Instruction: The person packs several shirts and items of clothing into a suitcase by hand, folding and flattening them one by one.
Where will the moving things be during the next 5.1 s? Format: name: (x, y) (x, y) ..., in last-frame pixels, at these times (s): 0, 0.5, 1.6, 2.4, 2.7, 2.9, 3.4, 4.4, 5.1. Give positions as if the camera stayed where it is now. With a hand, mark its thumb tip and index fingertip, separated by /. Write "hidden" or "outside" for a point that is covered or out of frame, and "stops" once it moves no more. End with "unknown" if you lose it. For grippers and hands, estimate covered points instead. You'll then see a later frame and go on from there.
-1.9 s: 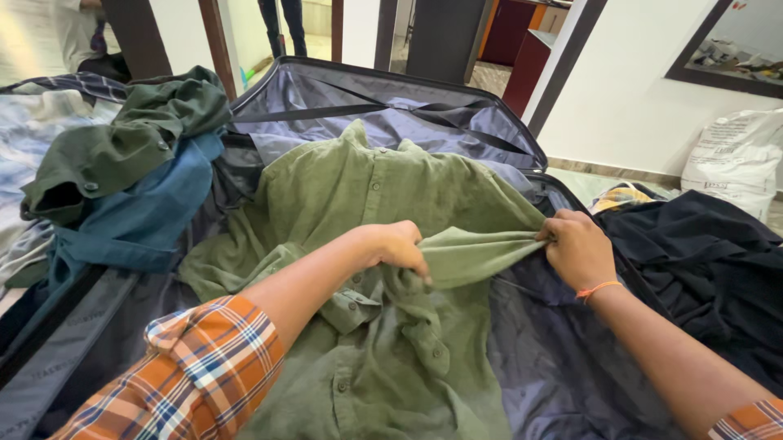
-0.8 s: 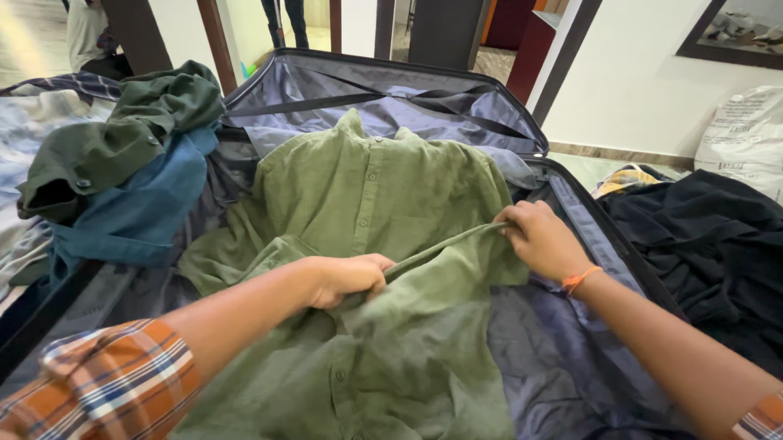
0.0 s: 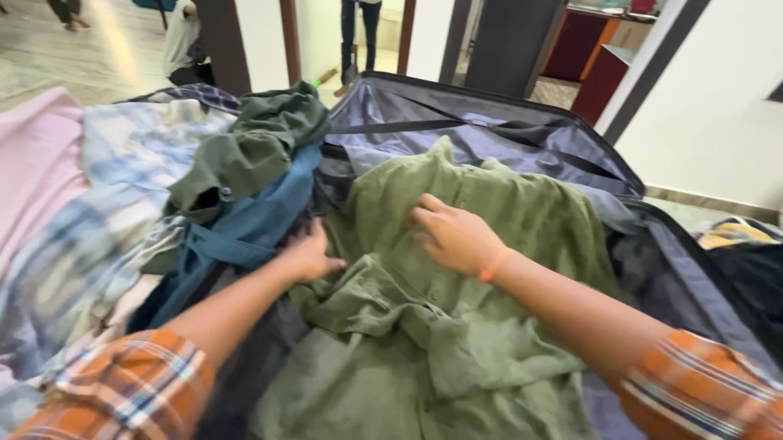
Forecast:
olive green button-up shirt: (434, 293) (444, 275) (489, 272) (506, 267) (527, 273) (517, 258) (524, 283) (528, 300) (503, 298)
left hand: (344, 264)/(312, 211) (347, 272)/(360, 251) (378, 370)/(384, 347) (414, 389)/(414, 358) (557, 428)/(537, 400) (561, 341)/(534, 333) (481, 291)/(447, 275) (503, 324)/(486, 217) (477, 247)/(483, 217)
right hand: (420, 241)/(415, 225) (354, 220)/(342, 210) (473, 154)/(427, 130) (560, 159)/(547, 156) (576, 185)/(557, 170) (557, 205)/(564, 178) (563, 279)/(600, 286) (554, 316)/(535, 259) (554, 310)/(552, 224)

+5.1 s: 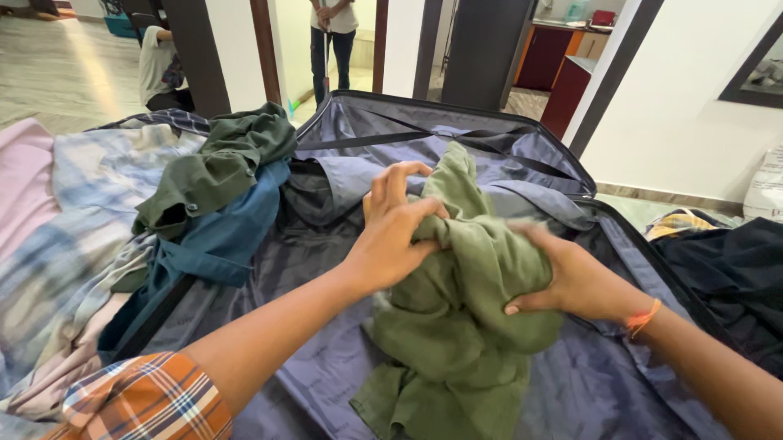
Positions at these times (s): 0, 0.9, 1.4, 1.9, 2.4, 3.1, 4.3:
olive green button-up shirt: (462, 293) (418, 240) (400, 327) (409, 302) (373, 270) (313, 254) (310, 249)
left hand: (437, 247)/(439, 219) (371, 209)/(368, 182) (338, 360)/(380, 308) (381, 300)/(379, 298) (364, 305)/(370, 246) (289, 267)/(305, 243) (286, 274)/(310, 249)
right hand: (510, 303)/(505, 224) (533, 207)/(523, 170) (487, 360)/(457, 325) (475, 317)/(468, 284) (395, 331)/(377, 257) (347, 305)/(318, 250) (329, 297)/(319, 249)

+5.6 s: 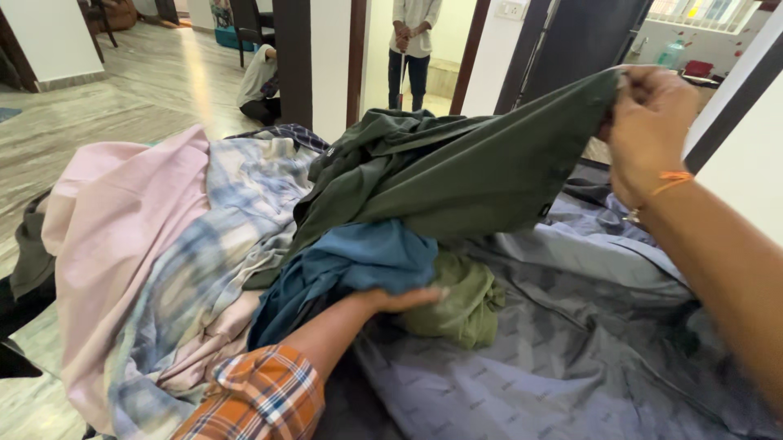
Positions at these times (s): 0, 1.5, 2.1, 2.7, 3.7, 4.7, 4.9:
dark green button-up shirt: (447, 171) (550, 318) (557, 335) (584, 361) (570, 372) (563, 387) (569, 372)
teal blue shirt: (343, 269) (299, 242) stops
left hand: (437, 290)/(423, 253) (474, 354)/(496, 334) outside (534, 340)/(541, 309) (468, 263)/(486, 244) (501, 312)/(516, 286) (466, 275)/(485, 259)
right hand: (620, 74)/(610, 74) (642, 298)/(648, 284) (602, 282)/(604, 261) (697, 330)/(682, 296) (718, 322)/(722, 291) (672, 311)/(666, 309) (739, 294)/(720, 308)

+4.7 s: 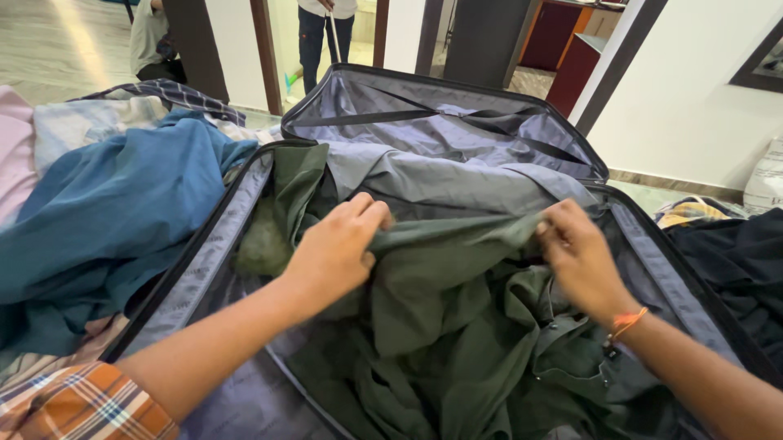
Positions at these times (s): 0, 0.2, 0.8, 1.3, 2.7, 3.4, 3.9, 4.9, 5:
dark green button-up shirt: (453, 318) (462, 302) (464, 316) (489, 311) (426, 290) (425, 323) (427, 311) (417, 321) (419, 322)
left hand: (370, 257)/(380, 227) (335, 224)/(351, 203) (345, 266)/(348, 240) (477, 412)/(495, 384) (369, 201)/(367, 154) (322, 241)/(331, 237) (344, 230)/(342, 216) (371, 213)/(391, 227) (384, 223)/(392, 229)
right hand: (538, 227)/(536, 226) (602, 200)/(589, 216) (594, 229)/(597, 203) (507, 248)/(488, 263) (424, 152)/(403, 153) (472, 227)/(471, 224) (478, 230)/(481, 215) (371, 271)/(381, 220) (379, 242)/(379, 220)

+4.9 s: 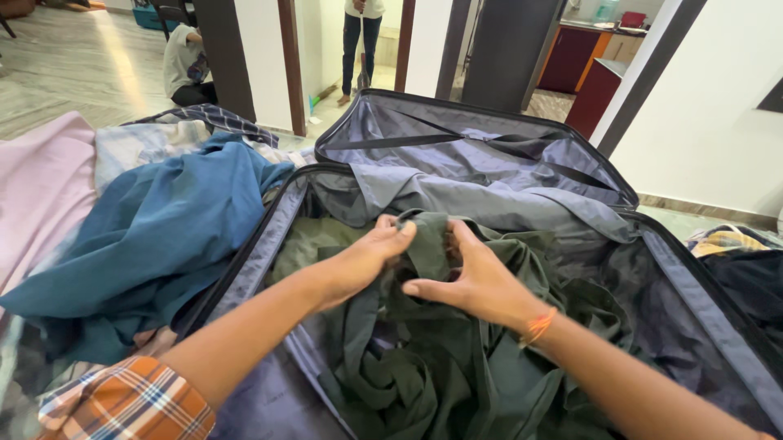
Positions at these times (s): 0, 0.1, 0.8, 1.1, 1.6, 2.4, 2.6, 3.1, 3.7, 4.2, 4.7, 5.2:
dark green button-up shirt: (459, 336) (459, 337) (502, 326) (530, 294) (486, 315) (500, 316) (499, 307) (488, 299) (486, 334) (476, 320) (476, 323) (472, 342)
left hand: (413, 227)/(430, 241) (425, 237)/(431, 243) (414, 300)/(400, 258) (380, 228)/(349, 213) (428, 226)/(426, 213) (457, 282)/(453, 242) (433, 254)/(423, 219) (364, 208)/(358, 194) (461, 317)/(453, 282) (412, 260)/(394, 234) (415, 244)/(375, 221) (420, 309)/(424, 268)
right hand: (416, 284)/(424, 234) (422, 256)/(421, 234) (575, 244)/(553, 232) (691, 195)/(680, 189) (558, 252)/(567, 187) (579, 235)/(589, 224) (630, 218)/(631, 214) (642, 247)/(642, 246) (493, 296)/(479, 240) (572, 242)/(569, 225) (572, 250)/(585, 244) (502, 298)/(546, 293)

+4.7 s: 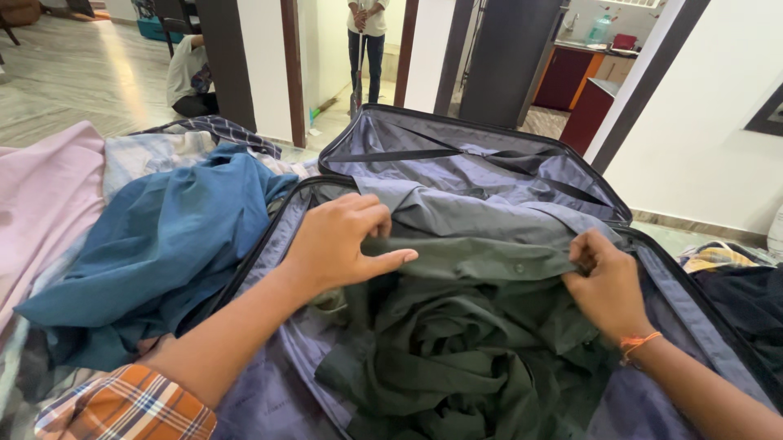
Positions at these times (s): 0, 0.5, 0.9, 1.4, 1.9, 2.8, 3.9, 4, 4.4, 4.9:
dark green button-up shirt: (471, 336) (468, 355) (468, 345) (467, 347) (467, 340) (478, 342) (457, 377) (452, 372) (449, 371) (460, 367)
left hand: (413, 258)/(374, 236) (416, 322)/(420, 282) (394, 324)/(370, 299) (415, 310)/(413, 263) (375, 332)/(358, 321) (404, 326)/(410, 288) (411, 322)/(360, 314) (417, 316)/(376, 311) (448, 318)/(448, 280) (443, 321)/(448, 308)
right hand: (564, 266)/(576, 259) (497, 312)/(539, 307) (569, 276)/(602, 295) (566, 288)/(570, 310) (566, 249)/(552, 246) (461, 410)/(452, 331) (526, 304)/(529, 307) (519, 296)/(515, 294) (490, 306)/(471, 300) (466, 347)/(475, 323)

